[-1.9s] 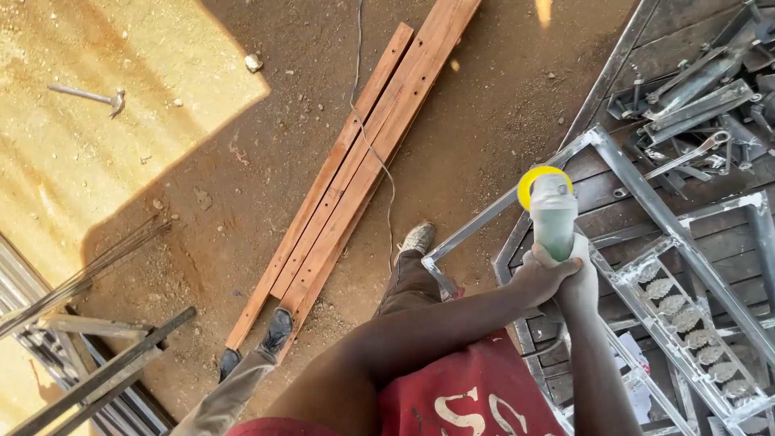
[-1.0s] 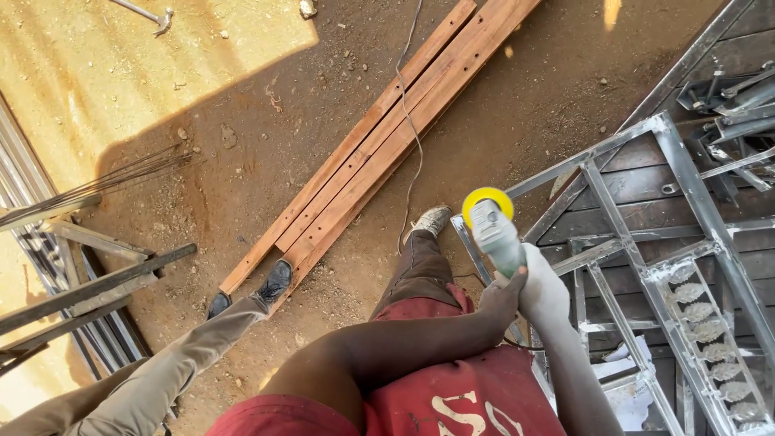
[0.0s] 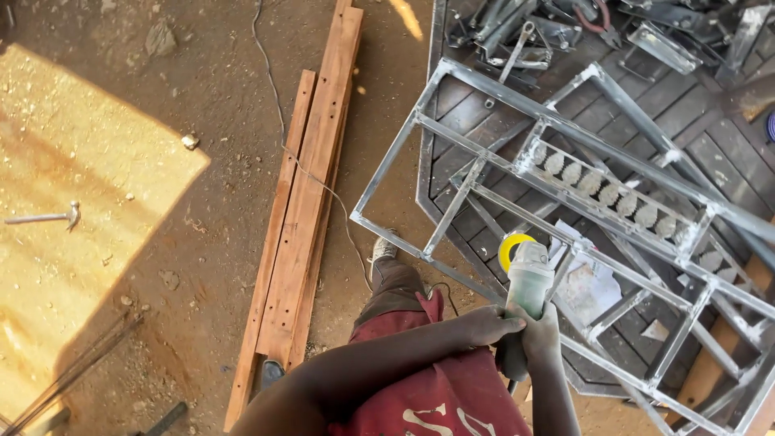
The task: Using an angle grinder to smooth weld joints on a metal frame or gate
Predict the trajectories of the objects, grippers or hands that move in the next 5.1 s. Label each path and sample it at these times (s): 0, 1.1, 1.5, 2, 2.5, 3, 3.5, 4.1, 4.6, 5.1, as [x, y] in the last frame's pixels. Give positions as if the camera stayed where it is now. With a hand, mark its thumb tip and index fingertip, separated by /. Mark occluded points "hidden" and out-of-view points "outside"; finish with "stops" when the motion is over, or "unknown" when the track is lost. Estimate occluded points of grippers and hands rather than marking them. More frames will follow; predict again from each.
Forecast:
angle grinder with yellow disc: [527, 288] [486, 153] [498, 180] [521, 190] [615, 225] [575, 174] [696, 231] [615, 204] [625, 230] [620, 212]
left hand: [526, 321]/[515, 320] [502, 174]/[477, 192] [520, 204]/[483, 222] [534, 223]/[501, 228] [524, 216]/[511, 231] [480, 157]/[469, 164] [467, 166]/[455, 175] [586, 59]/[595, 59] [608, 31]/[642, 20] outside
right hand: [513, 306]/[525, 304] [458, 159]/[469, 175] [471, 176]/[490, 187] [490, 205]/[515, 211] [585, 221]/[601, 240] [553, 187]/[577, 197] [660, 220]/[692, 245] [584, 213]/[603, 226] [595, 229]/[614, 249] [586, 214]/[608, 230]

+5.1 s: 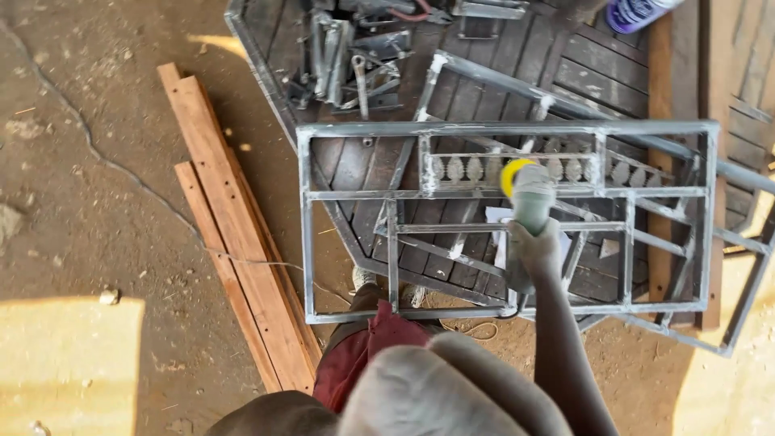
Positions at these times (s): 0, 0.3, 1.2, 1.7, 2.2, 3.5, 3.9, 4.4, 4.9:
angle grinder with yellow disc: [530, 208] [485, 208] [470, 193] [573, 324] [585, 431] [595, 315] [559, 291] [566, 318] [591, 319]
welded metal railing frame with leaf ornaments: [509, 194] [509, 194] [509, 194] [507, 197] [534, 214] [645, 282] [648, 273] [657, 268] [680, 278]
left hand: [355, 209]/[372, 196] [339, 209]/[351, 195] [386, 209]/[389, 219] [453, 130]/[442, 113] [527, 158]/[492, 120] [733, 272]/[637, 223] [742, 264]/[659, 208] [754, 251]/[666, 202] unknown
right hand: [504, 227]/[529, 226] [463, 230]/[490, 227] [449, 215]/[477, 210] [555, 325]/[557, 327] [576, 427]/[567, 427] [573, 330]/[593, 325] [541, 309]/[560, 301] [555, 331]/[554, 317] [602, 316]/[574, 320]

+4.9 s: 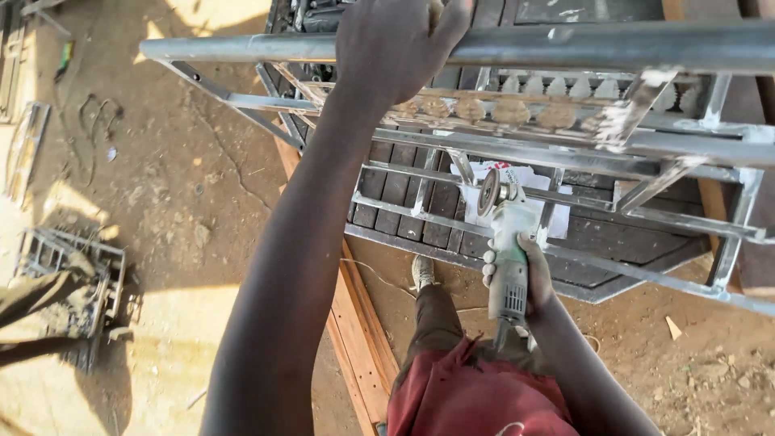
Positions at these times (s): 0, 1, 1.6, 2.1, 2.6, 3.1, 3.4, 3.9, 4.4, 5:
angle grinder with yellow disc: [511, 242] [505, 232] [495, 235] [490, 241] [598, 315] [681, 302] [690, 296] [709, 283] [744, 292] [728, 310]
welded metal railing frame with leaf ornaments: [382, 114] [564, 108] [558, 140] [585, 159] outside outside outside outside outside outside
right hand: [520, 236]/[493, 245] [507, 224]/[487, 236] [486, 237]/[486, 240] [480, 249]/[482, 249] [591, 321]/[582, 319] [693, 298]/[654, 307] [701, 289]/[659, 303] [712, 290]/[688, 288] [750, 290]/[724, 290] [730, 308]/[702, 306]

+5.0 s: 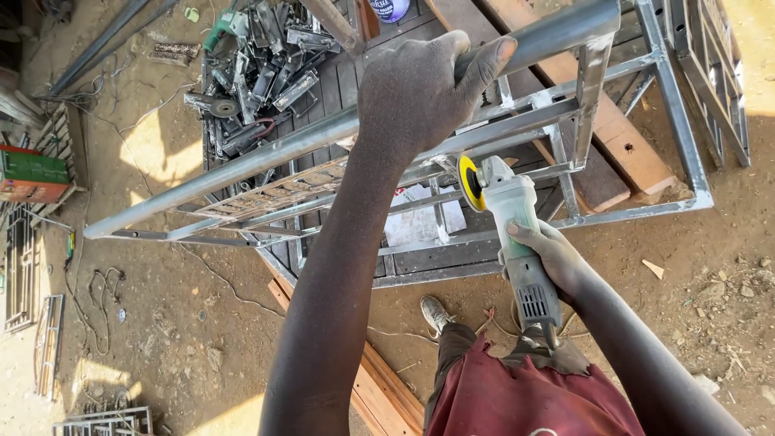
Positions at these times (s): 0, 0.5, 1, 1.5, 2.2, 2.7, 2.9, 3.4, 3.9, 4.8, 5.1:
angle grinder with yellow disc: [517, 230] [469, 240] [438, 213] [425, 203] [422, 203] [431, 213] [431, 218] [431, 225] [430, 225] [404, 272] [322, 296]
welded metal railing frame with leaf ornaments: [329, 194] [337, 190] [317, 199] [305, 208] [314, 202] [314, 203] [314, 202] [313, 205] [318, 214] [293, 224] [268, 236]
left hand: [501, 54]/[455, 81] [282, 98]/[289, 97] [276, 96]/[272, 88] [265, 91]/[267, 95] [262, 85]/[276, 116] [265, 81]/[274, 126] [265, 82]/[273, 126] [265, 85]/[278, 122] [259, 99]/[272, 105] [204, 161]/[222, 174] [120, 206]/[153, 209]
right hand: [510, 228]/[508, 235] [463, 243]/[455, 233] [428, 212]/[427, 225] [415, 189]/[417, 208] [413, 192]/[415, 210] [426, 207]/[421, 224] [431, 211]/[419, 240] [423, 224]/[422, 235] [425, 231]/[424, 237] [397, 277]/[404, 266] [317, 300]/[324, 297]

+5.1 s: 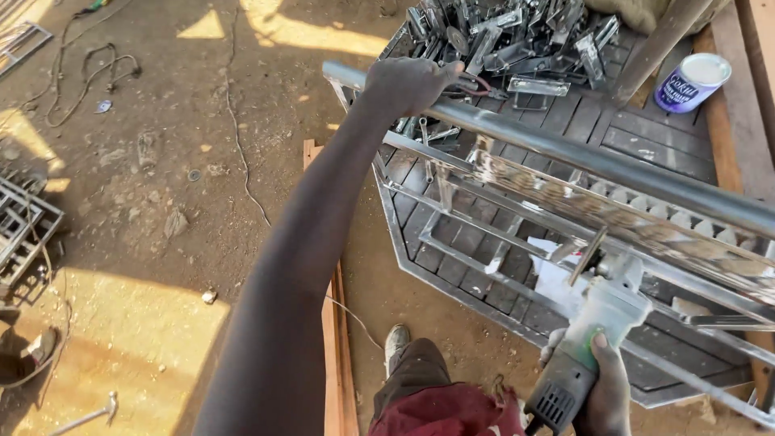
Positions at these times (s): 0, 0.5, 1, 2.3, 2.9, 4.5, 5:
angle grinder with yellow disc: [593, 333] [491, 251] [494, 221] [462, 220] [462, 215] [470, 257] [466, 263]
welded metal railing frame with leaf ornaments: [569, 224] [580, 219] [588, 221] [627, 225] [625, 229] [648, 278] [629, 266]
left hand: [466, 62]/[436, 85] [463, 51]/[433, 71] [464, 49]/[436, 69] [467, 52]/[426, 84] [471, 51]/[435, 85] [672, 165]/[661, 191] [683, 140]/[635, 220]
right hand: [602, 337]/[572, 328] [472, 258]/[486, 250] [466, 229]/[502, 227] [492, 228]/[450, 206] [494, 223]/[453, 197] [497, 261]/[457, 242] [497, 267]/[456, 249]

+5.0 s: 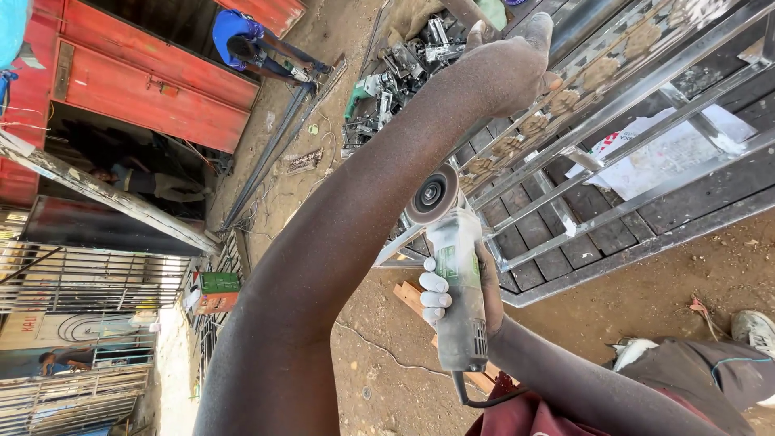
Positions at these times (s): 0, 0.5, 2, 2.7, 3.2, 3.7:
angle grinder with yellow disc: [454, 266] [453, 262] [450, 261] [449, 266] [497, 273] [552, 277]
welded metal railing frame with leaf ornaments: [596, 109] [595, 108] [588, 107] [583, 108] [549, 118] [491, 144]
left hand: [484, 36]/[552, 86] [473, 24]/[500, 61] [491, 45]/[549, 71] [487, 43]/[543, 62] [527, 65]/[513, 37] [345, 184]/[359, 188]
right hand: [480, 242]/[434, 268] [478, 241]/[433, 265] [472, 237]/[430, 262] [472, 240]/[429, 268] [524, 255]/[479, 279] [576, 256]/[534, 273]

